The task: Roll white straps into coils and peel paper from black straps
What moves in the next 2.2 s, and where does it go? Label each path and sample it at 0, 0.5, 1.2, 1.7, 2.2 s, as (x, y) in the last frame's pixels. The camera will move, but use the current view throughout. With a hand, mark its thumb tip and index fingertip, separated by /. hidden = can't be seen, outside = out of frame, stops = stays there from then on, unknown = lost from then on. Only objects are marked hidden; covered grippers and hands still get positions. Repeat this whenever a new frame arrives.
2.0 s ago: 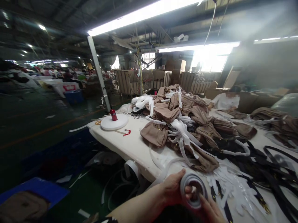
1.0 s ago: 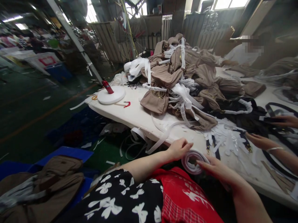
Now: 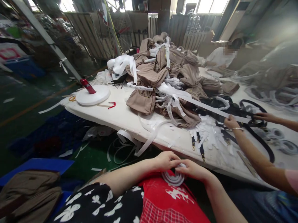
coiled white strap: (173, 174) (171, 161) (171, 165) (167, 168) (169, 174)
short white paper strip: hidden hidden (205, 143) (200, 164) (174, 162)
left hand: (182, 162)/(182, 165) (174, 151)/(172, 156) (178, 154)/(176, 157) (173, 158)/(172, 160) (174, 161)/(175, 165)

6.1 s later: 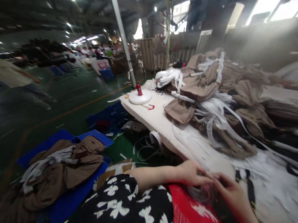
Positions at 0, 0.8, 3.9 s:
coiled white strap: (201, 190) (201, 193) (200, 182)
short white paper strip: hidden (211, 182) (205, 172)
right hand: (212, 177)/(208, 176) (212, 177)/(209, 179) (206, 183)/(202, 179)

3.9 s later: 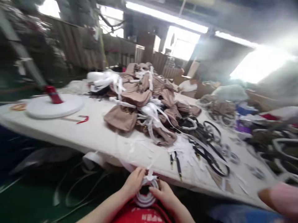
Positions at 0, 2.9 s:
left hand: (146, 168)/(146, 176) (87, 144)/(91, 143)
right hand: (151, 190)/(149, 185) (112, 122)/(112, 120)

